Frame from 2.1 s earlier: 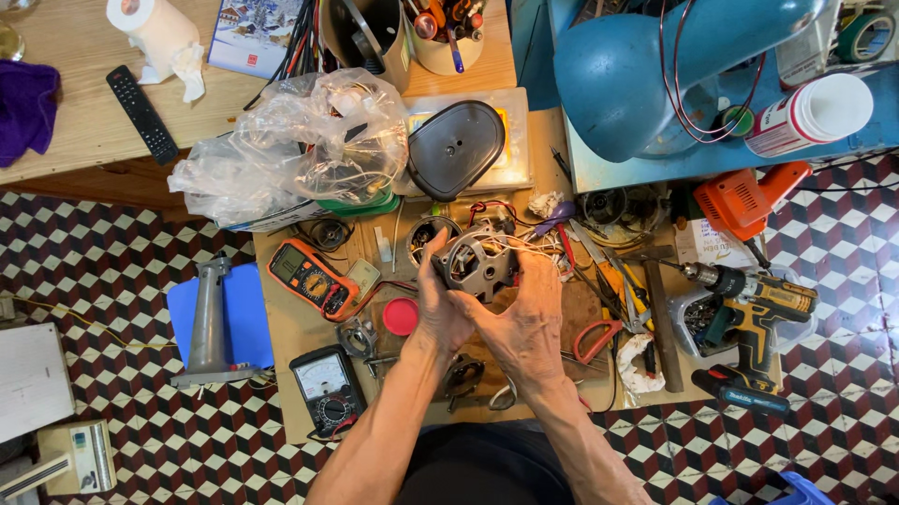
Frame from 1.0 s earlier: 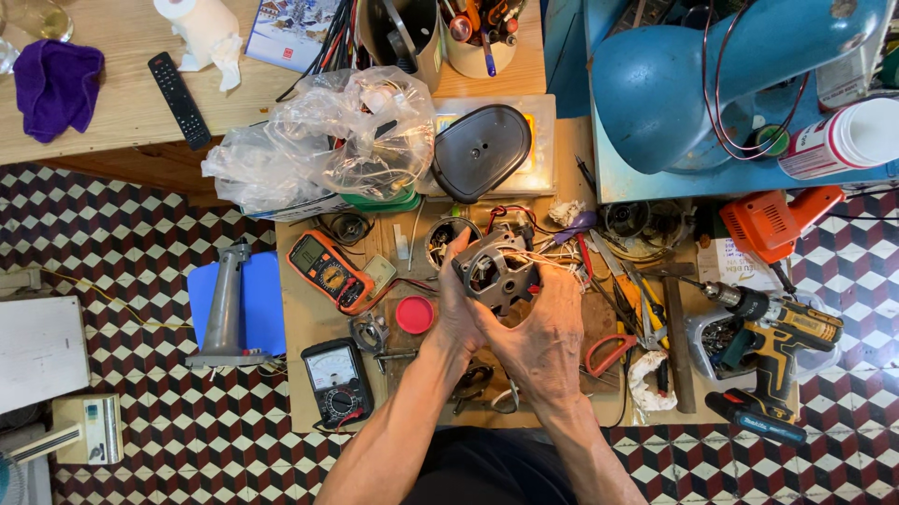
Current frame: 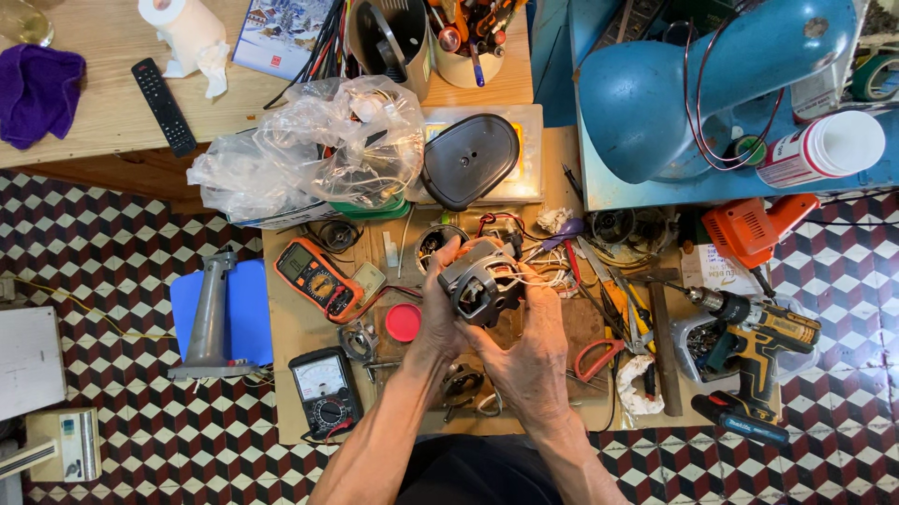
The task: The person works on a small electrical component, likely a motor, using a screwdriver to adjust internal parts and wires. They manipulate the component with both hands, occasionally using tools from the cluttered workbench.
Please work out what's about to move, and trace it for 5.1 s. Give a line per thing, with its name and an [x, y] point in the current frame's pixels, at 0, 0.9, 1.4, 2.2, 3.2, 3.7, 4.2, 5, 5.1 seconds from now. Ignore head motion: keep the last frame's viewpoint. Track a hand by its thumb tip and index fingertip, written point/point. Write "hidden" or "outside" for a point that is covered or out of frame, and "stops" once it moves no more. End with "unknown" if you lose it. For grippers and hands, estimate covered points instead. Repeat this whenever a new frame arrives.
motor stator with copper windings and cord: [482, 282] [490, 280] [513, 288] [607, 335] [561, 365] [527, 354] [522, 358] stops
left hand: [451, 239]/[497, 242] [462, 248]/[487, 250] [472, 276]/[486, 254] [392, 388]/[391, 367] [431, 385]/[423, 371] [431, 390]/[429, 378] [462, 397]/[452, 368] [392, 348]/[404, 354] [389, 344]/[403, 350]
right hand: [465, 326]/[521, 267] [475, 318]/[499, 273] [558, 265]/[521, 266] [655, 314]/[583, 304] [603, 347]/[551, 333] [564, 331]/[522, 327] [550, 335]/[516, 335] [559, 336]/[513, 333] [559, 337]/[513, 334]

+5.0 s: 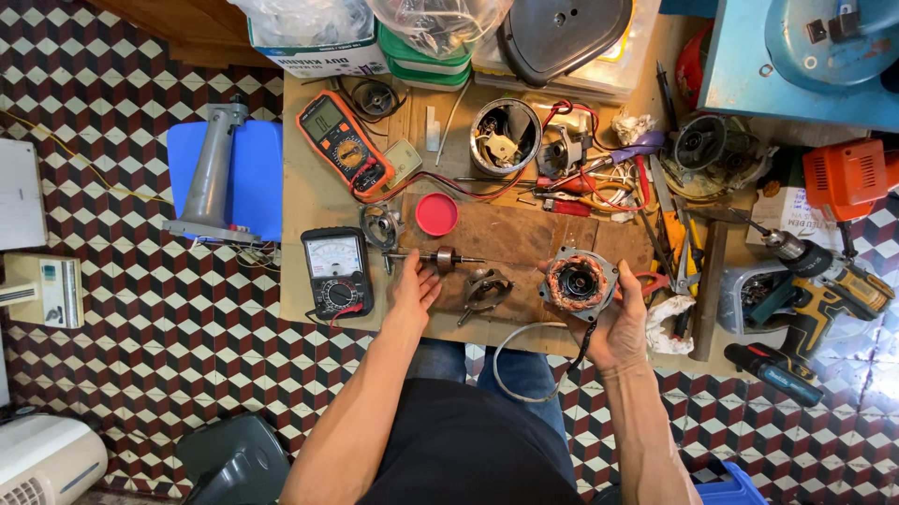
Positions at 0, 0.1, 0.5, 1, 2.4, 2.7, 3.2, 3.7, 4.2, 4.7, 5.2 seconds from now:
motor stator with copper windings and cord: [579, 283] [578, 284] [578, 280] [585, 271] [611, 295] [627, 292] [675, 250] [650, 260] [523, 255] [486, 287] [544, 243]
metal rotor with shaft: [444, 260] [444, 259] [444, 260] [446, 256] [514, 235] [508, 229] hidden hidden hidden [526, 269] [526, 269]
left hand: [413, 252]/[423, 262] [411, 247]/[422, 258] [410, 253]/[412, 261] [403, 252]/[409, 258] [476, 234]/[477, 243] [474, 230]/[477, 238] [571, 215]/[587, 208] [596, 235]/[640, 228] [472, 246]/[510, 223] [443, 284]/[472, 252] [494, 233]/[530, 214]
right hand: [627, 262]/[569, 253] [627, 263]/[569, 254] [626, 260]/[571, 253] [638, 255]/[584, 242] [664, 280]/[611, 264] [687, 281]/[625, 256] [758, 248]/[674, 217] [738, 235]/[668, 207] [764, 227]/[738, 212] [772, 203]/[768, 168] outside

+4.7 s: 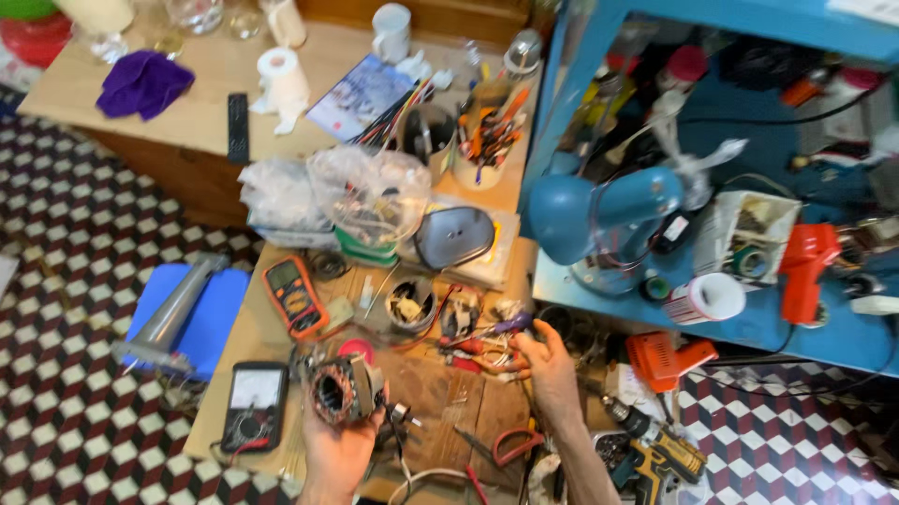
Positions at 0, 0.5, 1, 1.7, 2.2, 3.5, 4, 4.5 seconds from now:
motor stator with copper windings and cord: [343, 390] [404, 370] [394, 377] [226, 379] [295, 395] [491, 326] [483, 327] [428, 375]
left hand: [308, 381]/[337, 362] [362, 356]/[397, 349] [353, 357]/[378, 355] [197, 371]/[228, 353] [252, 388]/[300, 370] [461, 297]/[493, 313] [455, 299]/[487, 308] [393, 357]/[430, 352]
right hand: [525, 335]/[534, 319] [600, 323]/[605, 310] [641, 362]/[642, 348] [560, 388]/[562, 377] [450, 373]/[460, 358] [631, 305]/[629, 297] [630, 302]/[635, 303] [620, 330]/[616, 326]

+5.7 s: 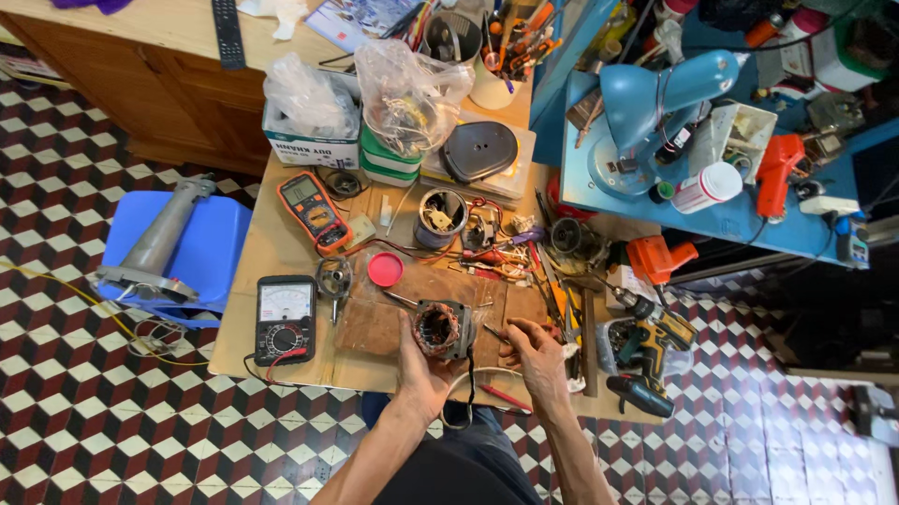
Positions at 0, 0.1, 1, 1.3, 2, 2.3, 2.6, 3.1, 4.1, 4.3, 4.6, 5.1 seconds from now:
motor stator with copper windings and cord: [442, 330] [440, 327] [446, 301] [428, 303] [451, 405] [421, 452] [353, 497] [199, 489] [266, 424] [288, 409] [308, 370] [347, 324]
left hand: [402, 313]/[445, 312] [399, 310]/[443, 310] [409, 292]/[454, 279] [398, 286]/[437, 274] [408, 410]/[444, 373] [370, 465]/[413, 428] outside/[345, 471] outside/[183, 461] [201, 425]/[257, 398] [233, 406]/[288, 384] [257, 362]/[307, 344] [309, 303]/[352, 300]
right hand: [515, 331]/[509, 322] [507, 334]/[502, 327] [508, 420]/[506, 404] [569, 441]/[566, 431] [676, 498]/[646, 457] outside/[528, 501] outside/[471, 492] [398, 467]/[405, 453] [392, 464]/[407, 433] [412, 452]/[428, 424] [466, 430]/[479, 412] [548, 379]/[554, 380]

